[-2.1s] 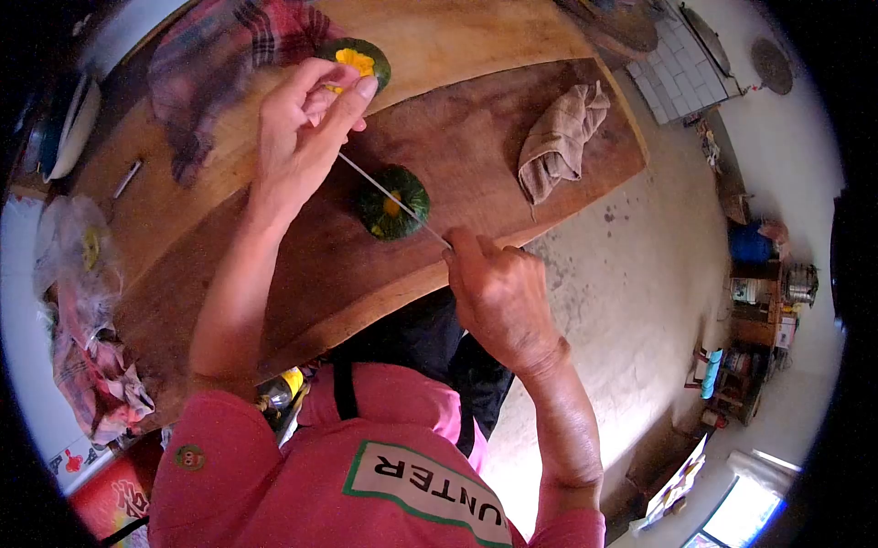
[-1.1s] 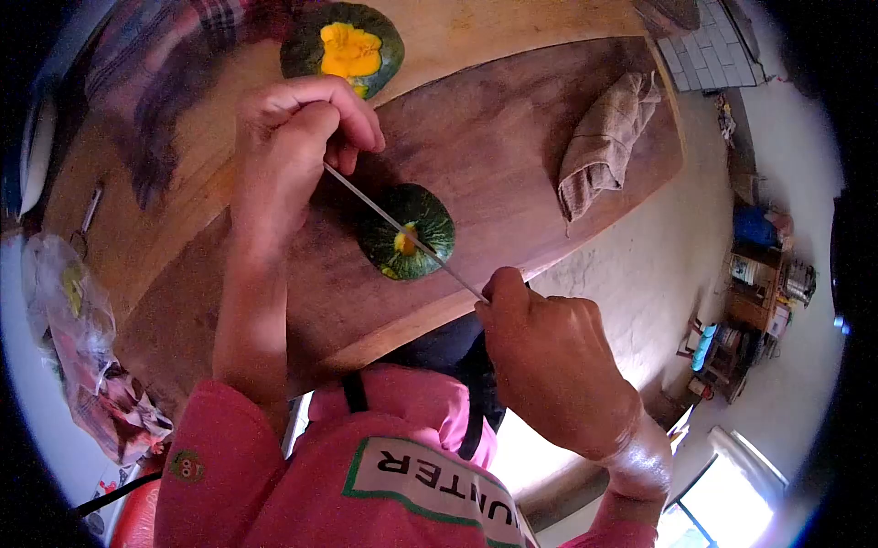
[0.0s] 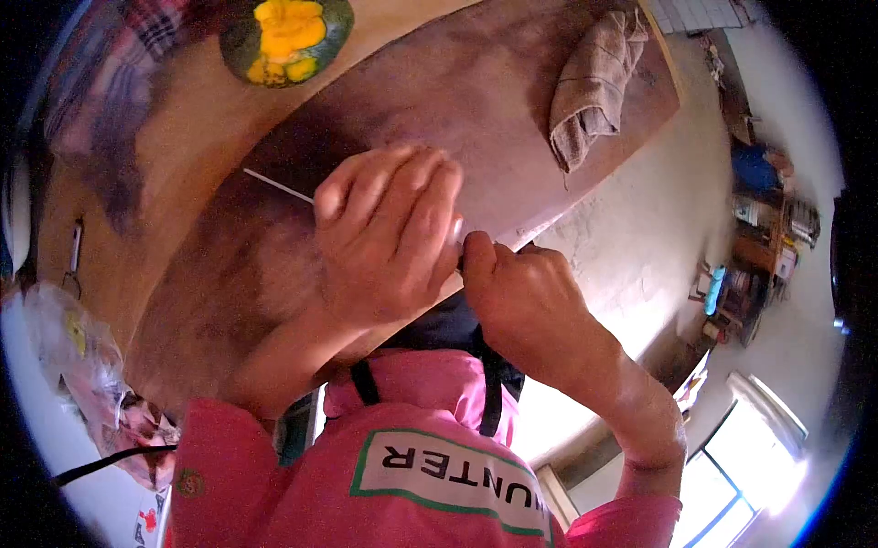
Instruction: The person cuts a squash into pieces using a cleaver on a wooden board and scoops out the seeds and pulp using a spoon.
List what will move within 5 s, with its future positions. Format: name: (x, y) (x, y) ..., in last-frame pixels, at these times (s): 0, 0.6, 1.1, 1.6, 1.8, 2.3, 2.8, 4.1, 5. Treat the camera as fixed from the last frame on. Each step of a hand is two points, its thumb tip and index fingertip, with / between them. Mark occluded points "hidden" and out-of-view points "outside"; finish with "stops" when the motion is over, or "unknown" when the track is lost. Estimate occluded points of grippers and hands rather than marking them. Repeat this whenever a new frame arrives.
cleaver with wooden handle: (295, 193) (420, 226) (505, 177) (579, 256) (580, 266) (581, 294) (580, 287) (594, 303) (670, 329)
small squash half with thick green rind: hidden (411, 280) (411, 280) (411, 280) (426, 299) (380, 258) (299, 173) (327, 211) (327, 211)
small oval squash half: hidden (443, 153) (443, 153) (443, 153) (443, 153) (443, 153) (443, 153) (266, 152) (175, 215)
left hand: (448, 218)/(451, 168) (459, 256)/(403, 146) (393, 240)/(354, 181) (413, 311)/(404, 226) (420, 315)/(417, 241) (384, 280)/(371, 212) (328, 196)/(258, 131) (313, 184)/(263, 82) (539, 351)/(569, 325)
right hand: (482, 280)/(486, 272) (477, 252)/(484, 240) (540, 286)/(545, 278) (566, 319)/(559, 327) (565, 326)/(558, 334) (565, 345)/(561, 352) (561, 342)/(556, 347) (572, 351)/(567, 358) (637, 371)/(629, 373)

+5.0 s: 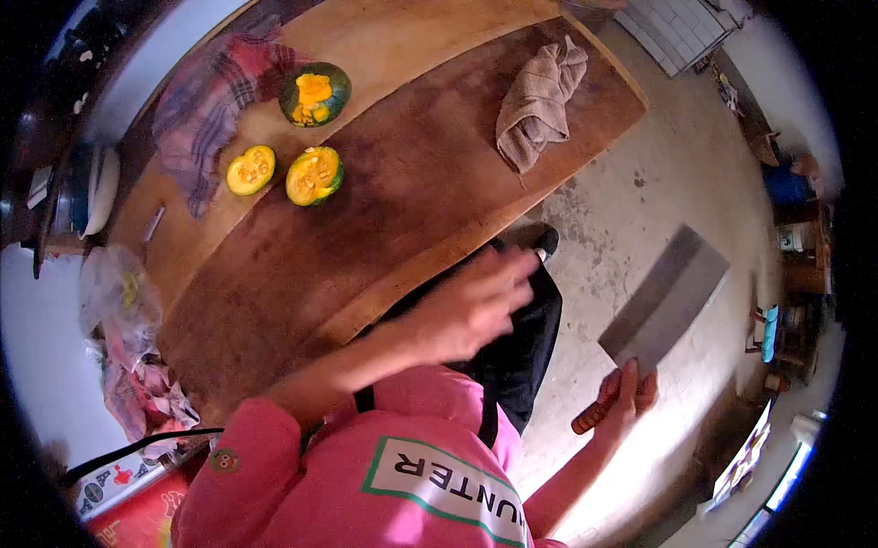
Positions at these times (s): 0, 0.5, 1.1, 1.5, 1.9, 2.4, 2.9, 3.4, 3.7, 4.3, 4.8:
cleaver with wooden handle: (663, 304) (640, 308) (620, 278) (603, 298) (475, 200) (375, 159) (364, 150) (372, 158) (370, 150) (371, 150) (359, 146)
large green squash with yellow patch: (314, 95) (314, 95) (314, 95) (325, 102) (380, 178) stops
small squash half with thick green rind: (314, 175) (322, 174) (259, 223) stops
left hand: (495, 318)/(516, 283) (337, 195)/(312, 145) (297, 156)/(273, 115) (324, 74)/(314, 75) (360, 140)/(336, 141) (339, 41)/(347, 56) (343, 35)/(347, 61) (365, 41)/(362, 67) (359, 58)/(364, 65) (353, 61)/(365, 61) (346, 69)/(358, 72)
right hand: (633, 360)/(626, 366) (616, 365)/(611, 363) (597, 343)/(593, 355) (580, 357)/(576, 367) (511, 289)/(516, 281) (425, 223)/(436, 224) (411, 218)/(421, 209) (422, 233)/(423, 199) (421, 221)/(426, 205) (419, 214)/(422, 195) (405, 203)/(410, 180)

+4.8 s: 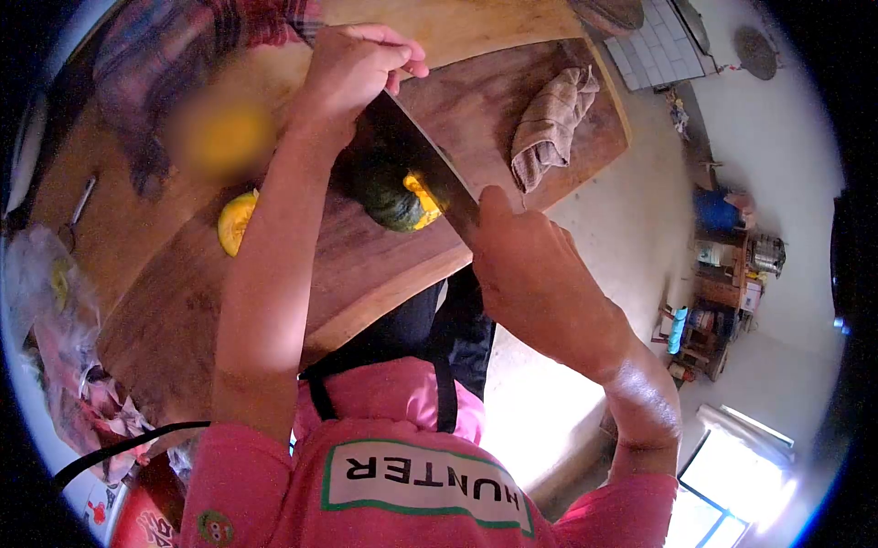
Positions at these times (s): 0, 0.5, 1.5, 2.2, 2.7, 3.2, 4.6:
cleaver with wooden handle: (425, 162) (414, 165) (456, 177) (464, 197) (459, 189) (477, 207) (433, 169)
left hand: (412, 49)/(422, 56) (398, 52)/(407, 57) (434, 61)/(444, 68) (525, 105)/(499, 48) (502, 103)/(459, 75) (519, 186)/(468, 163) (481, 169)/(457, 145)
right hand: (485, 249)/(497, 227) (479, 249)/(483, 224) (496, 236)/(508, 225) (498, 235)/(507, 224) (502, 226)/(505, 211) (508, 225)/(506, 216) (479, 232)/(478, 225)

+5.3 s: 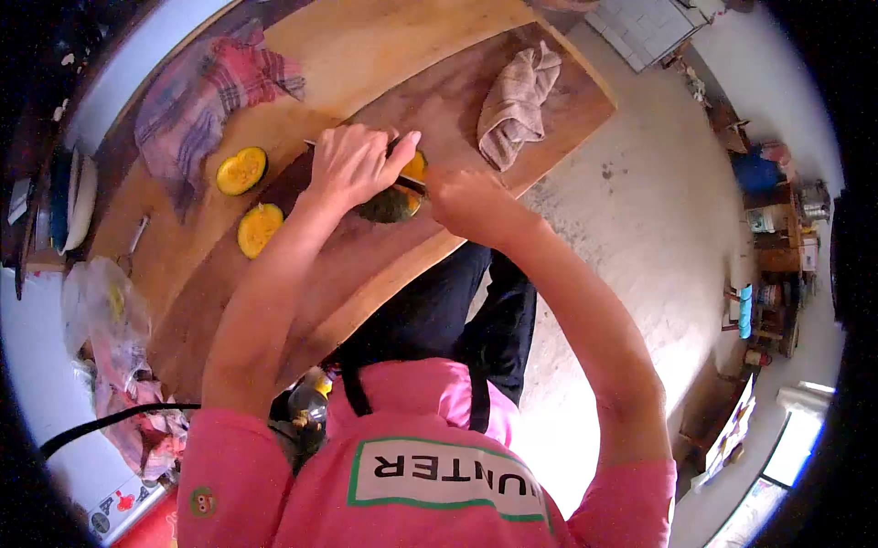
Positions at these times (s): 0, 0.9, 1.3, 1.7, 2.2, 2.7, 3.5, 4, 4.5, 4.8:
cleaver with wooden handle: (402, 182) (408, 165) (421, 135) (473, 143) (519, 171) (537, 228) (526, 201) (410, 68) (403, 68) (401, 71)
large oval squash half: hidden (397, 199) (372, 199) (389, 195) (371, 201) (362, 190) (358, 185) (348, 184) stops
left hand: (412, 137)/(391, 142) (401, 152)/(390, 98) (377, 199)/(345, 149) (400, 231)/(365, 156) (378, 231)/(343, 160) (372, 220)/(333, 154) (376, 219)/(319, 157) (373, 213)/(303, 161) stops
right hand: (437, 196)/(437, 186) (438, 186)/(445, 181) (456, 180)/(466, 188) (494, 193)/(494, 196) (528, 227)/(527, 227) (540, 278)/(539, 288) (536, 279)/(539, 266) (454, 118)/(443, 94) (441, 108)/(442, 83) (439, 107)/(447, 90)

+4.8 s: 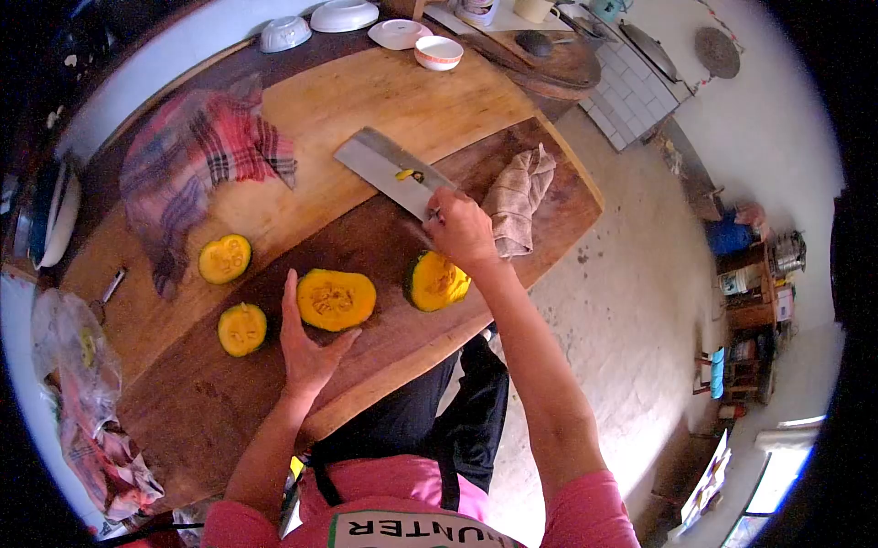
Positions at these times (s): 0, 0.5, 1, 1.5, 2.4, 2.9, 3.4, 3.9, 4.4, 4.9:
small squash scrap: (409, 175) (437, 177) (469, 180) (507, 184) (497, 378) hidden hidden hidden hidden hidden
left hand: (355, 331)/(292, 272) (353, 330)/(296, 273) (354, 328)/(298, 276) (354, 327)/(298, 272) (367, 324)/(322, 281) (364, 330)/(311, 278) (362, 340)/(295, 284) (362, 273)/(312, 224) (508, 102)/(511, 87) (492, 93)/(478, 79)
right hand: (430, 220)/(440, 203) (403, 171)/(425, 157) (447, 173)/(456, 165) (520, 179)/(518, 174) (507, 359)/(498, 359) (466, 340)/(455, 337) (537, 474)/(528, 476) (588, 422)/(576, 422) (627, 201)/(620, 202) (600, 79)/(594, 82)

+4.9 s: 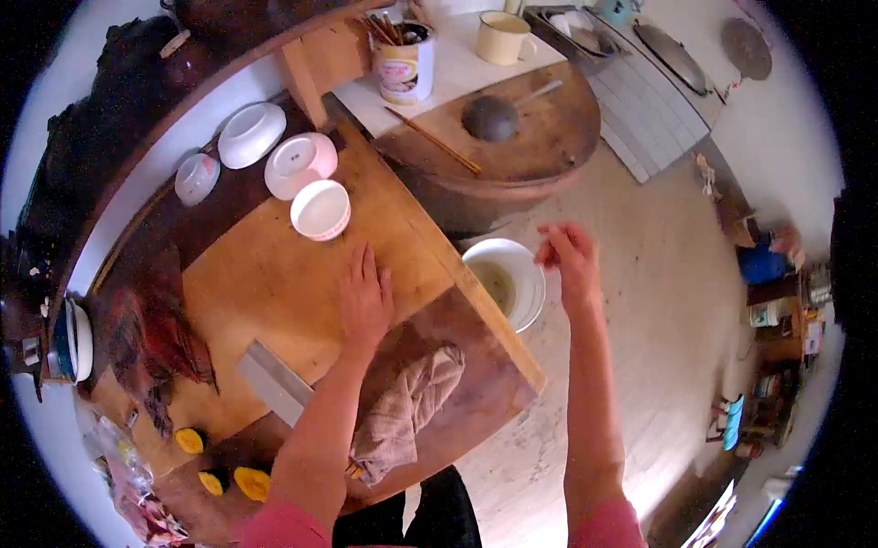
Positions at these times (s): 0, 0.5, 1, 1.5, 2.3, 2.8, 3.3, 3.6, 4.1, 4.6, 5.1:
metal spoon: hidden hidden (413, 36) (423, 38) (504, 22) (590, 300) (513, 499) outside outside outside outside
right hand: (551, 229)/(542, 233) (431, 36)/(425, 30) (418, 37)/(420, 32) (419, 42)/(418, 37) (567, 30)/(558, 27) (668, 242)/(651, 236) unknown

